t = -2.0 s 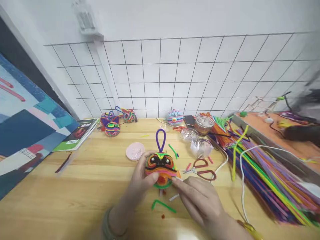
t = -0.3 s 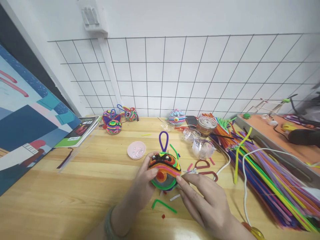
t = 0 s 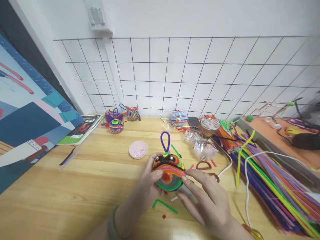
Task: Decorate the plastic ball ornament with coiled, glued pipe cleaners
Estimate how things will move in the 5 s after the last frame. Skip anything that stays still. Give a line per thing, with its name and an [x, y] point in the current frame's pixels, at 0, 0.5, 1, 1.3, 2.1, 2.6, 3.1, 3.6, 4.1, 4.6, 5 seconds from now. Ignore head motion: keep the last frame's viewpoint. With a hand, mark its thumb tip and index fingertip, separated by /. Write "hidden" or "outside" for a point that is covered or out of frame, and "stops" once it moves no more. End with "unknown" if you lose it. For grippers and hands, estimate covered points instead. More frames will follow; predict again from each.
ball ornament covered in colorful pipe cleaners: [168, 173] [171, 177] [171, 178] [170, 178] [169, 175] [168, 172] [168, 171] [140, 151] [142, 153] [146, 156] [149, 152]
white hot glue gun: hidden hidden hidden hidden hidden [185, 189] [185, 189] [168, 174] [182, 163] [209, 169] [186, 187]
orange pipe cleaner: [174, 173] [178, 177] [178, 180] [177, 180] [175, 178] [179, 180] [180, 183] [139, 155] [143, 159] [155, 171] [152, 145]
left hand: [165, 171]/[164, 157] [166, 176]/[166, 159] [167, 177]/[171, 157] [169, 177]/[170, 158] [170, 178]/[170, 158] [170, 177]/[165, 153] [167, 181]/[164, 153] [128, 153]/[134, 140] [131, 156]/[137, 139] [137, 164]/[140, 141] [143, 150]/[147, 141]
right hand: [184, 191]/[182, 181] [177, 192]/[185, 183] [180, 192]/[182, 184] [178, 192]/[179, 184] [177, 193]/[178, 181] [198, 191]/[189, 190] [198, 215]/[191, 213] [182, 183]/[175, 173] [192, 176]/[183, 159] [207, 190]/[194, 184] [185, 204]/[175, 190]

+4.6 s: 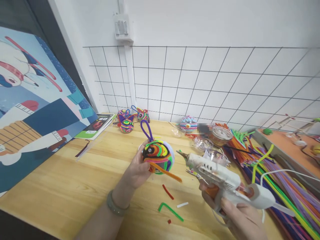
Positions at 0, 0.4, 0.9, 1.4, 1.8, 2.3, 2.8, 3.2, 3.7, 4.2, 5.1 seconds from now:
ball ornament covered in colorful pipe cleaners: [158, 157] [160, 154] [162, 156] [163, 156] [163, 157] [163, 156] [163, 157] [162, 156] [162, 156] [160, 155] [151, 148]
white hot glue gun: [220, 178] [196, 192] [193, 189] [191, 187] [192, 187] [192, 187] [192, 186] [193, 186] [194, 185] [214, 183] [175, 174]
orange pipe cleaner: [166, 172] [163, 147] [170, 150] [171, 151] [171, 151] [171, 150] [171, 150] [171, 150] [170, 149] [166, 146] [152, 139]
left hand: [149, 163]/[152, 142] [154, 151]/[158, 143] [160, 154]/[158, 142] [161, 155]/[160, 143] [161, 155]/[158, 142] [161, 155]/[160, 144] [161, 154]/[160, 143] [160, 154]/[159, 141] [159, 153]/[159, 143] [156, 152]/[156, 144] [144, 145]/[147, 138]
right hand: [218, 200]/[204, 192] [195, 210]/[185, 194] [190, 198]/[184, 184] [192, 200]/[186, 195] [192, 203]/[188, 199] [193, 201]/[190, 204] [192, 200]/[191, 204] [193, 200]/[192, 203] [194, 199]/[192, 202] [205, 200]/[198, 189] [181, 183]/[178, 172]

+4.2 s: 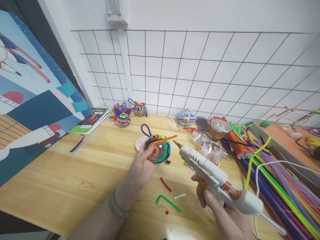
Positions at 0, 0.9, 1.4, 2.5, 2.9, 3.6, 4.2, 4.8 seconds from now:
ball ornament covered in colorful pipe cleaners: [158, 149] [149, 142] [157, 149] [178, 168] [177, 169] [179, 169] stops
white hot glue gun: [213, 176] [173, 167] [169, 169] [190, 188] stops
orange pipe cleaner: [163, 140] [149, 132] [164, 141] [186, 177] [187, 177] [188, 175] stops
left hand: [154, 147]/[154, 138] [141, 139]/[144, 132] [152, 146]/[153, 138] [180, 176]/[173, 151] [181, 178]/[174, 153] [179, 174]/[178, 154] [179, 174]/[177, 154] [172, 162]/[176, 154]
right hand: [203, 193]/[197, 182] [179, 176]/[176, 165] [177, 174]/[178, 163] [194, 180]/[192, 185] [192, 177]/[190, 183] [192, 174]/[192, 178] [192, 174]/[191, 179] [191, 174]/[192, 176]

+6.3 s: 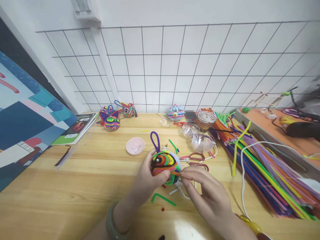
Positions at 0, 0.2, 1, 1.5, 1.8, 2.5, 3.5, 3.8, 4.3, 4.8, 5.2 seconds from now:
ball ornament covered in colorful pipe cleaners: [166, 167] [166, 167] [167, 171] [171, 170] [174, 171] [195, 160] [180, 167] [177, 169] [176, 171] [181, 169] [183, 167]
orange pipe cleaner: [175, 173] [175, 173] [179, 172] [177, 169] [180, 172] [201, 153] [182, 166] [179, 172] [178, 171] [184, 166] [187, 164]
left hand: [170, 169]/[161, 151] [171, 169]/[162, 151] [173, 172]/[164, 151] [143, 146]/[166, 146] [139, 146]/[167, 145] [151, 151]/[147, 160] [165, 165]/[156, 168] [175, 175]/[166, 173] [162, 157]/[159, 167] [169, 167]/[160, 168] [168, 169]/[162, 161]
right hand: [186, 180]/[181, 177] [186, 180]/[181, 177] [177, 169]/[175, 161] [181, 167]/[178, 161] [180, 170]/[180, 158] [207, 148]/[194, 148] [187, 163]/[182, 152] [181, 167]/[179, 155] [182, 168]/[178, 155] [190, 161]/[181, 152] [192, 158]/[180, 152]

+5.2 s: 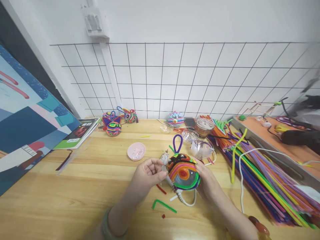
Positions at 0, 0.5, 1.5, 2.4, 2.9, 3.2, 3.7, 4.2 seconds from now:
ball ornament covered in colorful pipe cleaners: [183, 172] [179, 177] [163, 172] [149, 156] [157, 162] [159, 164] [161, 167] [162, 167]
red-handled scissors: [197, 164] [197, 164] [197, 164] [193, 167] [180, 183] [179, 182] stops
orange pipe cleaner: [186, 169] [181, 178] [172, 173] [153, 151] [165, 161] [169, 163] [171, 165] [171, 165]
left hand: [169, 173]/[163, 166] [159, 160]/[158, 169] [164, 173]/[151, 144] [148, 155]/[142, 143] [160, 164]/[150, 147] [162, 165]/[153, 146] [164, 168]/[152, 145] [165, 167]/[153, 146]
right hand: [191, 163]/[180, 157] [186, 174]/[180, 161] [200, 157]/[190, 152] [190, 166]/[185, 158] [176, 185]/[177, 175] [176, 183]/[176, 172] [177, 179]/[175, 171] [179, 179]/[176, 175]

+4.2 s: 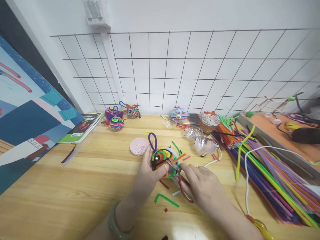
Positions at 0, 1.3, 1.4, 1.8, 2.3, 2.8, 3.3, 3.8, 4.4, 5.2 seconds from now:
ball ornament covered in colorful pipe cleaners: [165, 163] [164, 163] [166, 164] [171, 167] [174, 169] [191, 156] [195, 154] [182, 165] [183, 163] [184, 163]
red-handled scissors: [182, 177] [196, 162] [202, 166] [202, 166] [202, 166] hidden hidden hidden hidden hidden
orange pipe cleaner: [174, 161] [162, 159] [165, 162] [172, 167] [174, 174] [197, 156] [204, 154] [186, 171] stops
left hand: [168, 163]/[156, 141] [163, 160]/[148, 142] [166, 163]/[150, 143] [172, 167]/[156, 143] [159, 152]/[159, 144] [145, 146]/[146, 147] [146, 147]/[143, 152] [168, 167]/[172, 163] [153, 151]/[156, 157] [159, 156]/[157, 151]
right hand: [183, 175]/[179, 171] [191, 162]/[188, 160] [186, 167]/[183, 155] [178, 175]/[179, 157] [180, 167]/[178, 157] [201, 150]/[193, 149] [207, 148]/[196, 146] [192, 162]/[186, 152] [193, 161]/[188, 152] [194, 163]/[191, 152]

